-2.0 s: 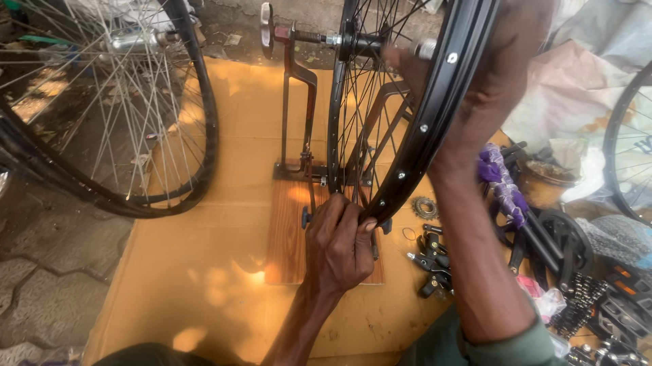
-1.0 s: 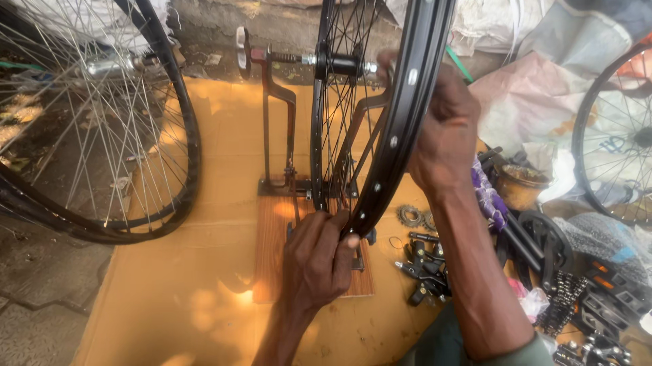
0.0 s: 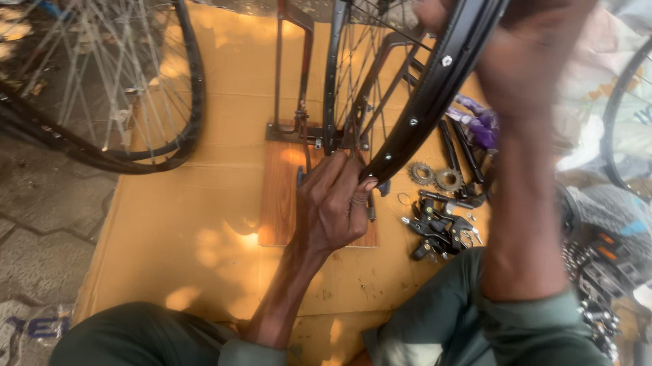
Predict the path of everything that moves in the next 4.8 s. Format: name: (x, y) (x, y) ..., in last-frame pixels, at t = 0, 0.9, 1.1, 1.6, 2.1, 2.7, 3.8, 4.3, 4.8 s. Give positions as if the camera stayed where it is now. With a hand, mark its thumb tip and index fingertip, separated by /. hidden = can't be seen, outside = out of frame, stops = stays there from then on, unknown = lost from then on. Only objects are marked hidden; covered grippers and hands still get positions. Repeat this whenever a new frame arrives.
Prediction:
black spoked bicycle wheel: (399, 76) (413, 36) (408, 40) (413, 34) (416, 41) (415, 44) (400, 82) stops
left hand: (363, 175)/(360, 172) (375, 169)/(371, 143) (373, 170)/(370, 146) (368, 172)/(368, 149) (377, 164)/(378, 141) (372, 165)/(377, 141) (372, 157)/(373, 133) (378, 158)/(373, 129) (369, 163)/(370, 133)
right hand: (463, 13)/(474, 14) (449, 26)/outside (440, 27)/outside (447, 9)/outside outside (416, 45)/(461, 21) unknown

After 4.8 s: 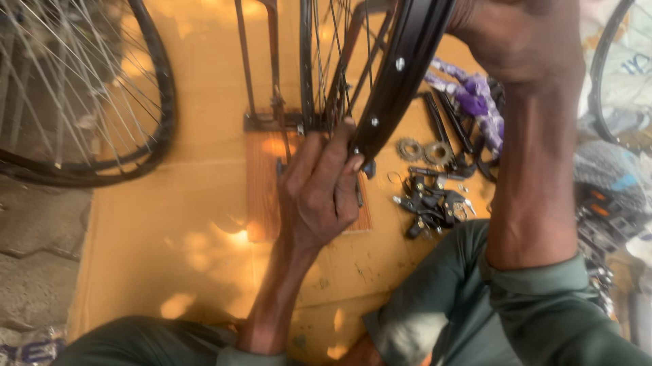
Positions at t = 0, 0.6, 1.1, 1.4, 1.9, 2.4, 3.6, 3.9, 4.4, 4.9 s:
black spoked bicycle wheel: (372, 66) (381, 21) (386, 2) (384, 10) (381, 18) (379, 17) (381, 13) (383, 10) (375, 35) (379, 134)
round silver spoke wrench: hidden hidden outside outside outside outside outside outside (397, 156) (396, 224)
left hand: (350, 153)/(347, 121) (370, 160)/(323, 115) (365, 145)/(360, 117) (358, 141)/(360, 122) (356, 144)/(358, 125) (352, 145)/(355, 128) (359, 140)/(354, 126) (359, 142)/(354, 128) (358, 148)/(351, 131) (400, 67)/(384, 82)
right hand: (436, 18)/(457, 0) (416, 1)/outside outside outside outside (363, 10)/outside outside (400, 7)/outside (389, 27)/(426, 15) (390, 233)/(398, 227)

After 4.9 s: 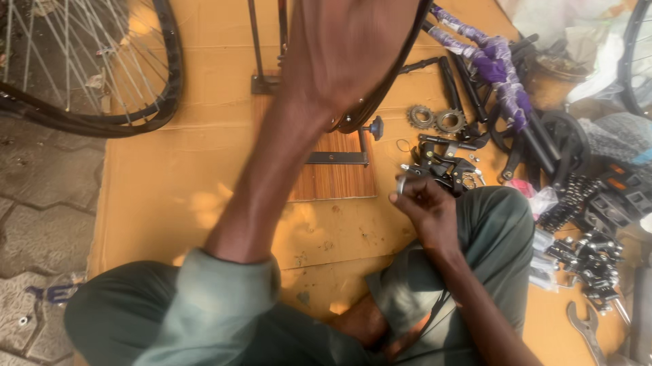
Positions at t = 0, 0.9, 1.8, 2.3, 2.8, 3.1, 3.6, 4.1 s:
black spoked bicycle wheel: (387, 81) (364, 100) (388, 74) (393, 65) (398, 55) (396, 2) (356, 29) (343, 24)
round silver spoke wrench: (401, 186) (381, 191) (377, 192) (377, 193) (374, 193) (379, 190) (411, 116) (398, 98)
left hand: (412, 6)/(395, 25) (358, 60)/(360, 60) (375, 53)/(356, 86) unknown
right hand: (395, 194)/(403, 188) (375, 201)/(382, 198) (371, 201)/(378, 198) (372, 202)/(379, 199) (370, 204)/(378, 199) (374, 202)/(382, 195) (405, 132)/(426, 100) (392, 117)/(424, 66)

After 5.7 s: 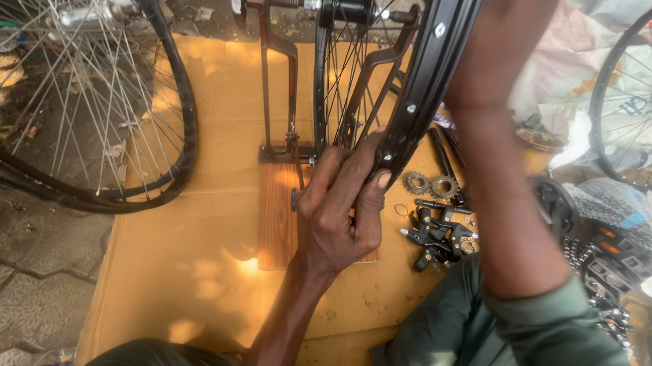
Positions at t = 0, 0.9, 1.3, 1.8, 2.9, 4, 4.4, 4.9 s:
black spoked bicycle wheel: (392, 71) (398, 79) (391, 78) (390, 73) (394, 72) (393, 88) (393, 82) (393, 82)
left hand: (376, 168)/(376, 133) (386, 178)/(366, 135) (371, 177)/(369, 136) (371, 178)/(367, 136) (377, 178)/(369, 151) (373, 181)/(368, 188) (383, 180)/(365, 171) (377, 178)/(370, 153)
right hand: outside (445, 25)/outside outside/(428, 12) unknown

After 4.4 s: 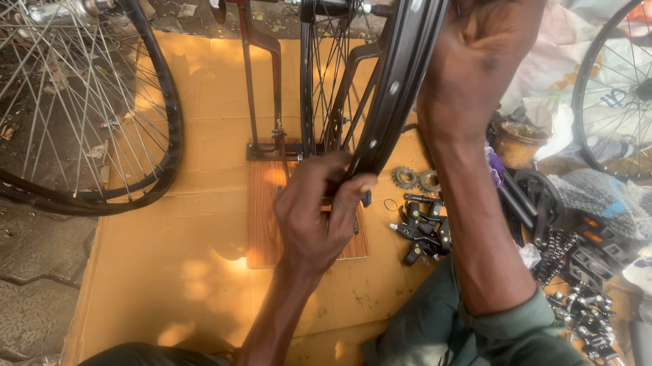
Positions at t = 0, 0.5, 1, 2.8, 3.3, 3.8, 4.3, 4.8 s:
black spoked bicycle wheel: (372, 76) (373, 76) (371, 77) (364, 103) (368, 76) (375, 62) (379, 63) (377, 67)
round silver spoke wrench: hidden hidden hidden hidden (385, 19) (391, 4) outside hidden
left hand: (364, 176)/(347, 167) (360, 173)/(352, 148) (359, 172)/(353, 146) (354, 176)/(350, 145) (356, 173)/(354, 142) (362, 175)/(347, 139) (358, 173)/(353, 143) (357, 171)/(357, 142)
right hand: outside outside/(402, 21) outside unknown

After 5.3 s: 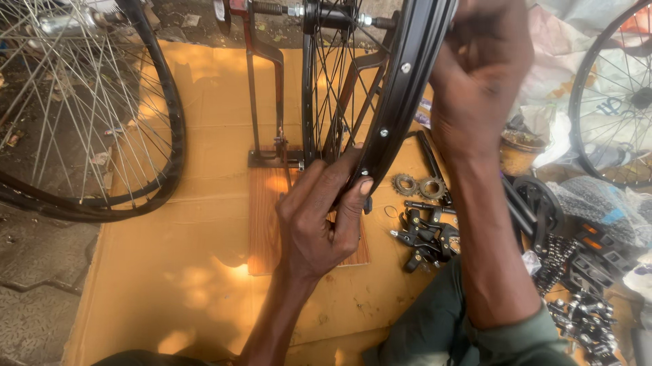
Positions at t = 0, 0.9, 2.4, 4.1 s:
black spoked bicycle wheel: (375, 81) (383, 65) (369, 178) (370, 199)
round silver spoke wrench: hidden (386, 48) (398, 214) (373, 250)
left hand: (363, 179)/(356, 146) (378, 137)/(324, 72) (374, 137)/(346, 158) (364, 178)/(364, 171)
right hand: (403, 33)/(434, 9) (386, 65)/(375, 14) (388, 222)/(398, 217) (357, 253)/(366, 250)

